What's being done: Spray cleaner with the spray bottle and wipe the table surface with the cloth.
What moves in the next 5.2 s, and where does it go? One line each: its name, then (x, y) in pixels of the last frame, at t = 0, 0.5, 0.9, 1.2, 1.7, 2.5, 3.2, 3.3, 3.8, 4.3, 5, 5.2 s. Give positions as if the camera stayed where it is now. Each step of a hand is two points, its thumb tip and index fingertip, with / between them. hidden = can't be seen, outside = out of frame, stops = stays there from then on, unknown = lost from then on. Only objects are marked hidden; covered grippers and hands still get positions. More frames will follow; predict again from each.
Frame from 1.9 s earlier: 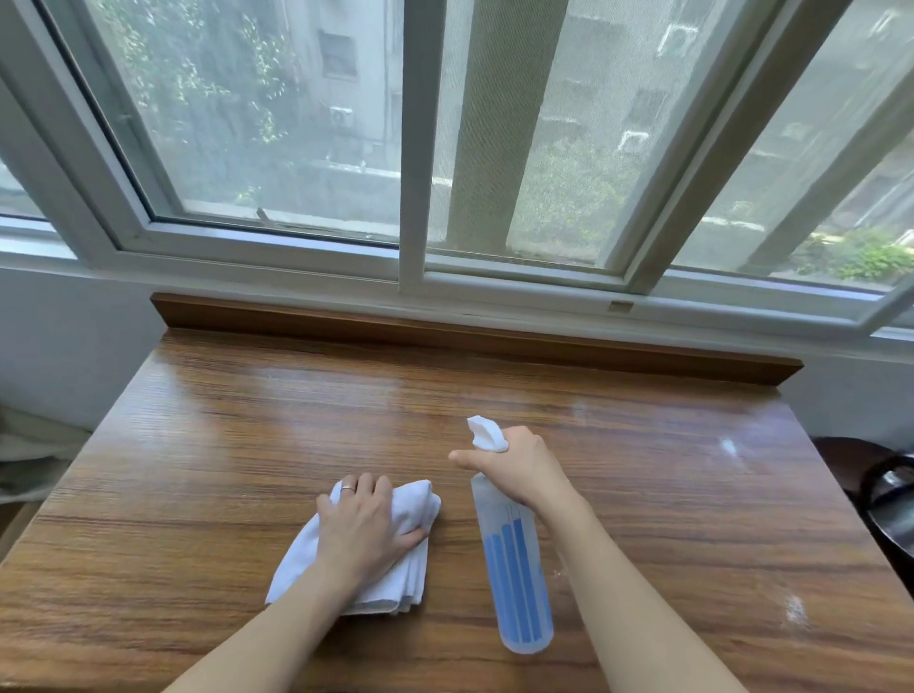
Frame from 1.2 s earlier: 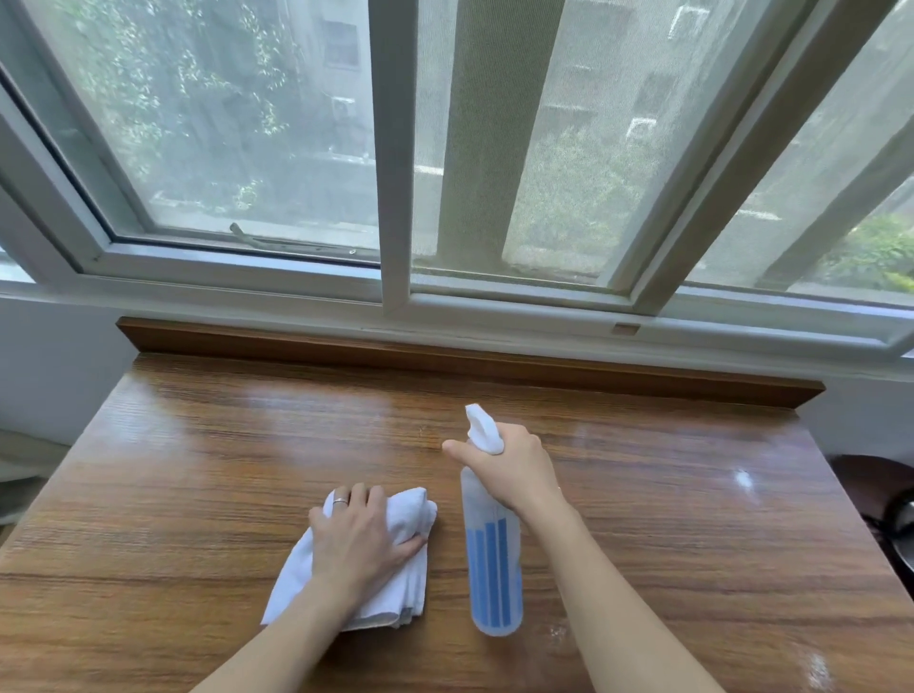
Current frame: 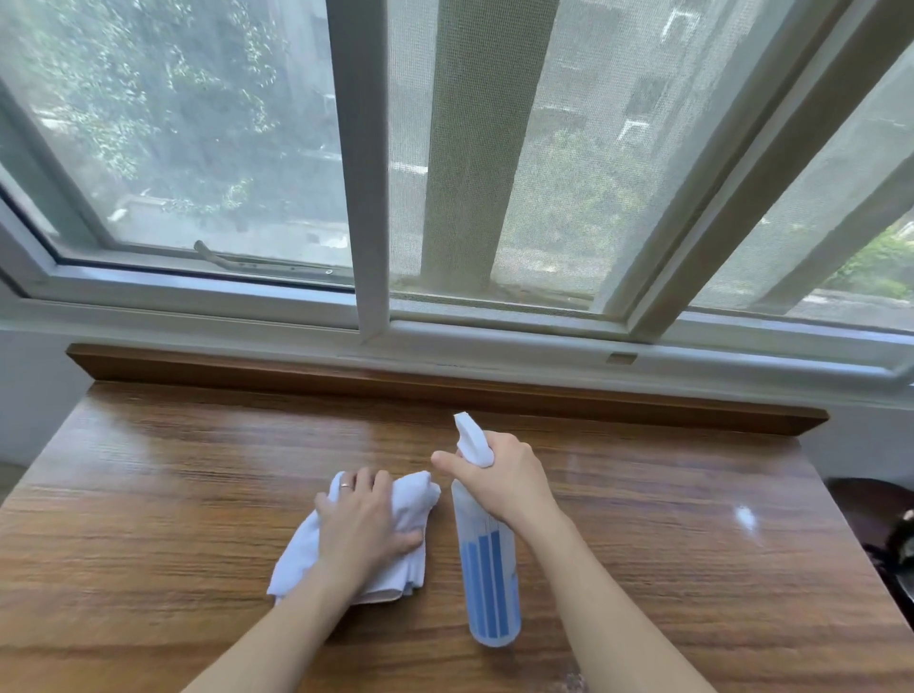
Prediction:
white folded cloth: (357, 539) (374, 463) (365, 517) (361, 474) (366, 460) (383, 451) (386, 465) (392, 451) (394, 500) (390, 506) (411, 451) (412, 471)
spray bottle with blue liquid: (486, 536) (500, 526) (489, 510) (487, 500) (491, 499) (491, 499) (494, 499) (495, 502) (512, 509) (520, 517) (532, 506) (537, 511)
left hand: (413, 548)/(380, 511) (431, 450)/(396, 421) (416, 527)/(386, 489) (414, 465)/(378, 443) (420, 447)/(390, 425) (442, 440)/(399, 424) (446, 453)/(406, 440) (447, 439)/(407, 427) (454, 499)/(422, 471) (453, 525)/(430, 468) (472, 448)/(442, 408) (470, 475)/(447, 431)
right hand: (435, 450)/(465, 468) (450, 443)/(486, 465) (443, 430)/(470, 451) (441, 422)/(472, 444) (446, 422)/(472, 442) (448, 420)/(476, 443) (454, 422)/(479, 445) (452, 422)/(478, 445) (473, 425)/(494, 448) (479, 433)/(501, 456) (493, 424)/(517, 449) (498, 429)/(520, 453)

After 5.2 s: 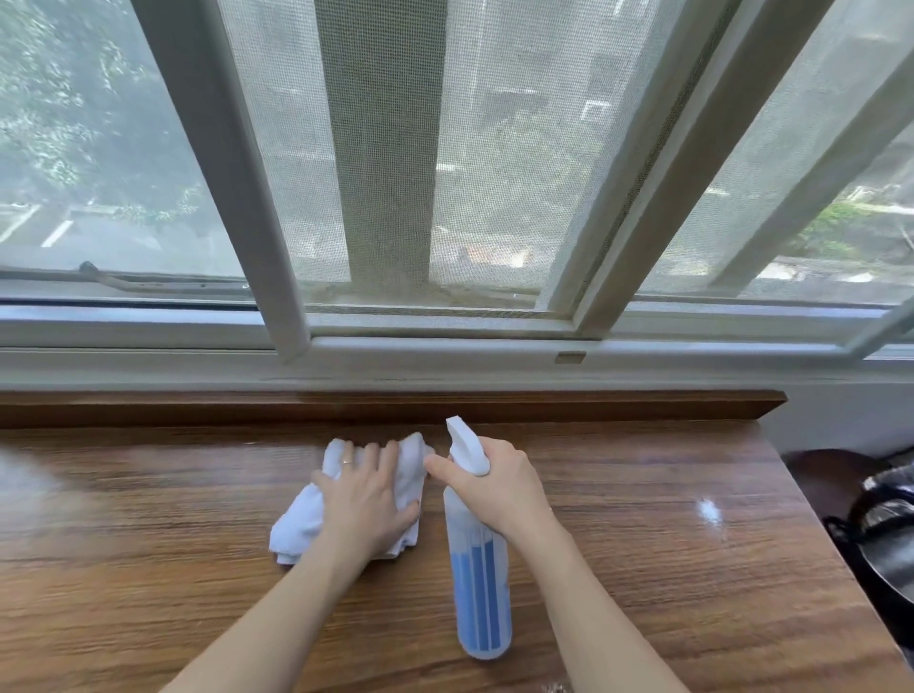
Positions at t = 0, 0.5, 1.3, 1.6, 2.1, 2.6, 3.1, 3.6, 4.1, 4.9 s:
white folded cloth: (351, 500) (356, 528) (357, 569) (356, 545) (366, 502) (350, 570) (351, 562) (362, 534) (376, 603) (390, 531)
spray bottle with blue liquid: (476, 543) (486, 559) (513, 612) (514, 643) (532, 679) outside outside outside outside outside
left hand: (416, 498)/(390, 450) (415, 534)/(387, 493) (411, 579)/(387, 534) (403, 548)/(381, 514) (423, 487)/(387, 461) (397, 566)/(365, 543) (404, 537)/(370, 513) (411, 523)/(377, 504) (455, 608)/(416, 551) (443, 507)/(418, 480)
right hand: (428, 455)/(458, 476) (439, 466)/(469, 487) (455, 509)/(494, 530) (454, 530)/(498, 554) (468, 558)/(526, 583) (459, 605)/(524, 620) (469, 655)/(538, 665) (478, 614)/(535, 639) (492, 587)/(536, 616) (510, 615)/(568, 647)

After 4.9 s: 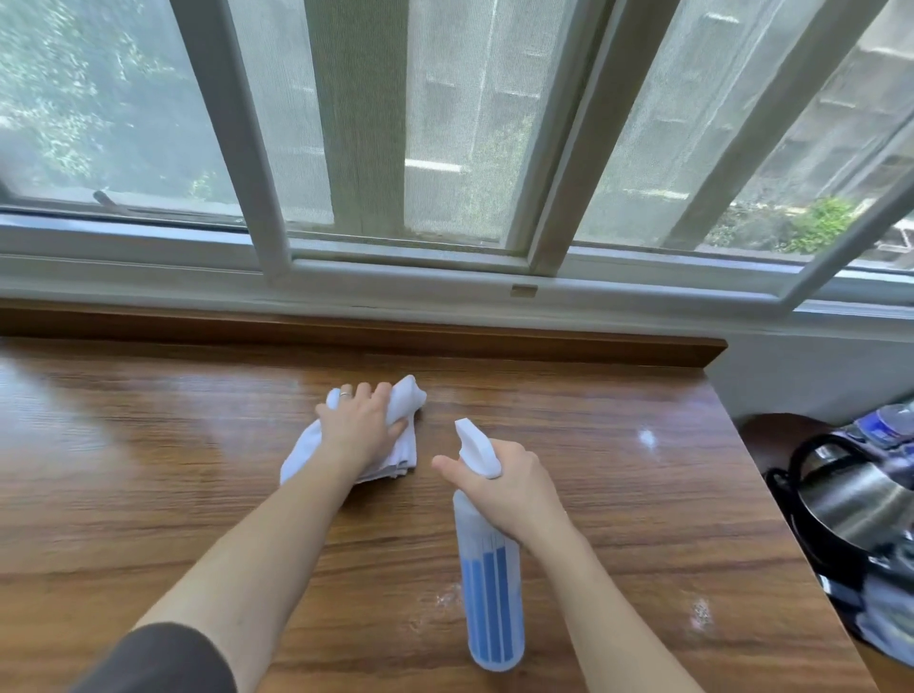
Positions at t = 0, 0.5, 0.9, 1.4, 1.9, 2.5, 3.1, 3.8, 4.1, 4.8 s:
white folded cloth: (356, 433) (330, 544) (331, 483) (309, 584) (326, 553) (320, 661) (330, 640) (331, 682) (333, 680) outside
spray bottle with blue liquid: (487, 552) (447, 599) (427, 668) (443, 684) outside outside outside outside outside outside
left hand: (404, 415)/(383, 393) (383, 548)/(364, 512) (383, 464)/(363, 436) (373, 572)/(350, 542) (384, 527)/(357, 501) (382, 628)/(352, 597) (392, 602)/(368, 567) (410, 651)/(368, 607) (406, 660)/(365, 619) (473, 662)/(429, 631)
right hand: (436, 455)/(482, 482) (399, 484)/(440, 517) (386, 538)/(437, 572) (392, 552)/(438, 587) (418, 609)/(470, 641) (453, 638)/(496, 662) (472, 668)/(508, 686) outside outside (497, 692)/outside

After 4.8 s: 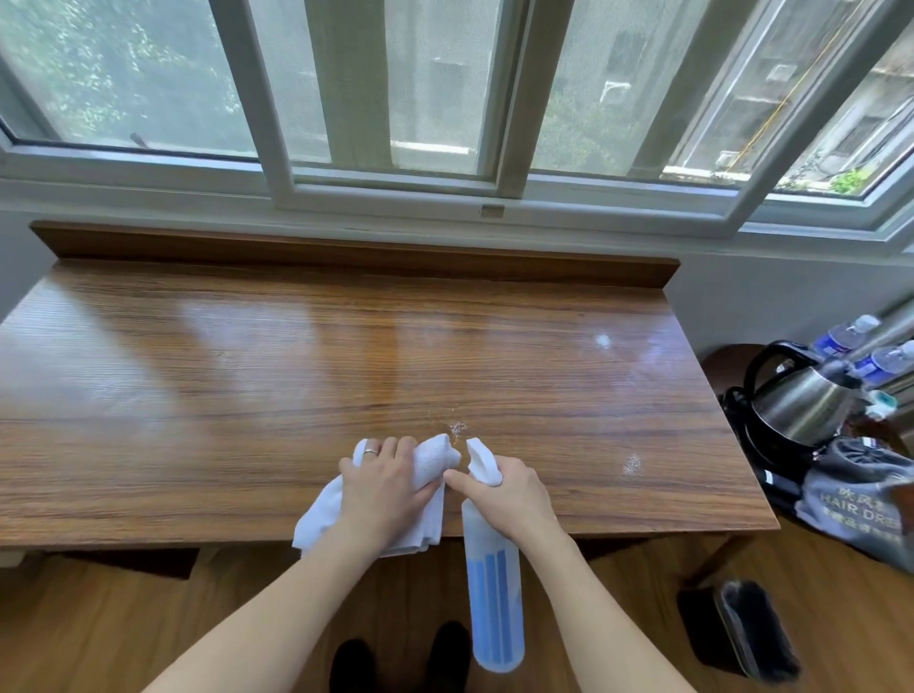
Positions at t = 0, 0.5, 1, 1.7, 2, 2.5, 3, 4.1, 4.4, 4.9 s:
white folded cloth: (378, 499) (409, 440) (408, 469) (423, 429) (418, 457) (422, 390) (422, 438) (429, 404) (427, 382) (428, 339)
spray bottle with blue liquid: (491, 562) (511, 529) (521, 502) (528, 489) (524, 473) (517, 448) (521, 415) (533, 383) (528, 371) (527, 359)
left hand: (439, 476)/(406, 461) (456, 434)/(425, 417) (471, 473)/(439, 437) (478, 413)/(442, 396) (471, 442)/(441, 424) (467, 386)/(437, 370) (475, 442)/(449, 412) (479, 395)/(455, 378) (481, 365)/(444, 359) (474, 327)/(442, 318)
right hand: (449, 470)/(475, 490) (469, 447)/(499, 466) (479, 422)/(504, 441) (485, 412)/(510, 432) (483, 396)/(511, 413) (481, 375)/(506, 392) (487, 339)/(506, 363) (493, 322)/(521, 338) (490, 312)/(508, 327) (489, 303)/(513, 317)

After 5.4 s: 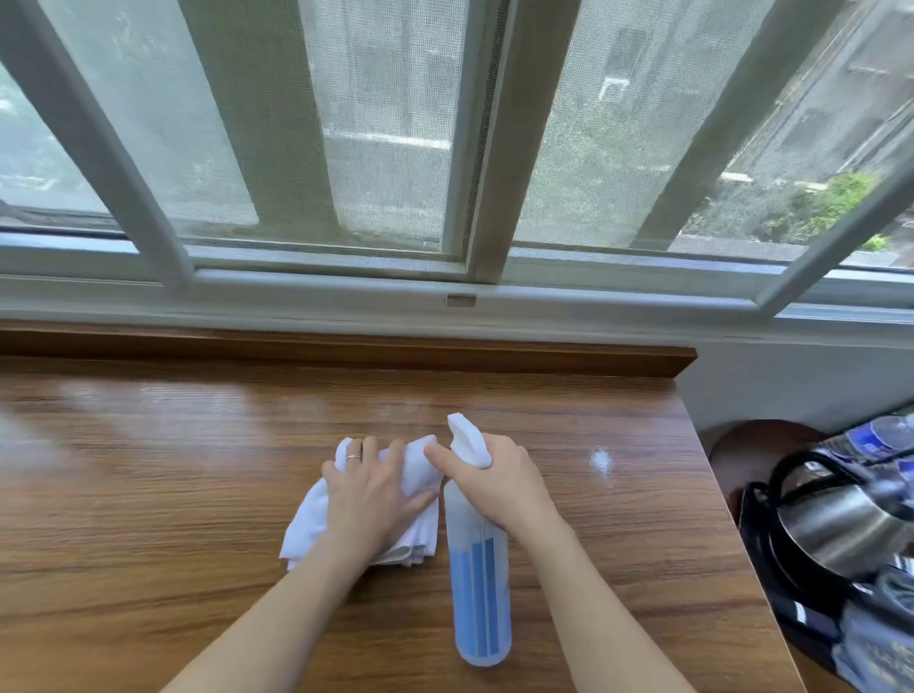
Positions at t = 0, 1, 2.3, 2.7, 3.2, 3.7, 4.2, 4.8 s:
white folded cloth: (366, 504) (371, 462) (379, 467) (385, 425) (376, 546) (372, 569) (382, 541) (431, 421)
spray bottle with blue liquid: (477, 546) (471, 515) (496, 532) (512, 560) (519, 588) (530, 599) (545, 592) (568, 526)
left hand: (433, 489)/(394, 464) (430, 452)/(394, 435) (438, 452)/(401, 435) (440, 411)/(407, 391) (433, 559)/(405, 518) (433, 571)/(402, 530) (446, 527)/(406, 509) (482, 407)/(450, 387)
right hand: (429, 441)/(466, 474) (431, 419)/(458, 447) (463, 429)/(498, 461) (469, 448)/(511, 481) (479, 467)/(504, 502) (489, 471)/(518, 502) (499, 466)/(527, 508) (523, 431)/(566, 467)

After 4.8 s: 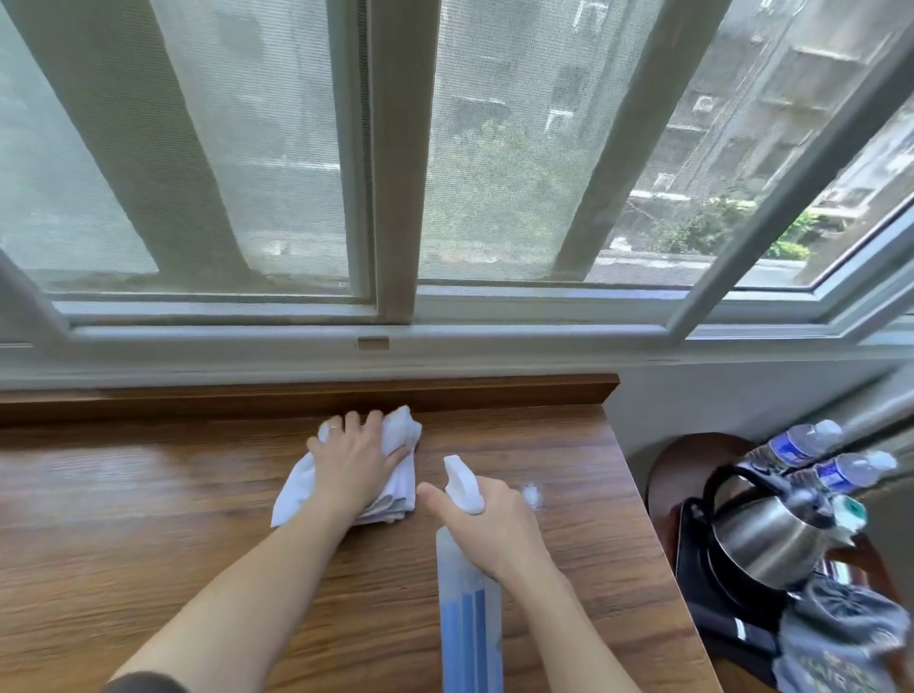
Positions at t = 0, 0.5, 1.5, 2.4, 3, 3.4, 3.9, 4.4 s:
white folded cloth: (350, 470) (356, 472) (362, 471) (351, 519) (342, 593) (341, 576) (342, 600) (321, 669)
spray bottle with blue liquid: (468, 584) (469, 573) (468, 581) (467, 621) (471, 665) outside outside outside
left hand: (404, 450)/(371, 431) (420, 461)/(391, 424) (412, 454)/(386, 428) (397, 514)/(371, 487) (401, 580)/(379, 543) (406, 557)/(373, 535) (401, 576)/(370, 554) (392, 647)/(356, 617)
right hand: (423, 484)/(468, 518) (425, 465)/(468, 500) (425, 471)/(468, 507) (425, 501)/(461, 542) (426, 533)/(453, 573) (421, 559)/(455, 602) (417, 592)/(452, 637) (409, 582)/(447, 616)

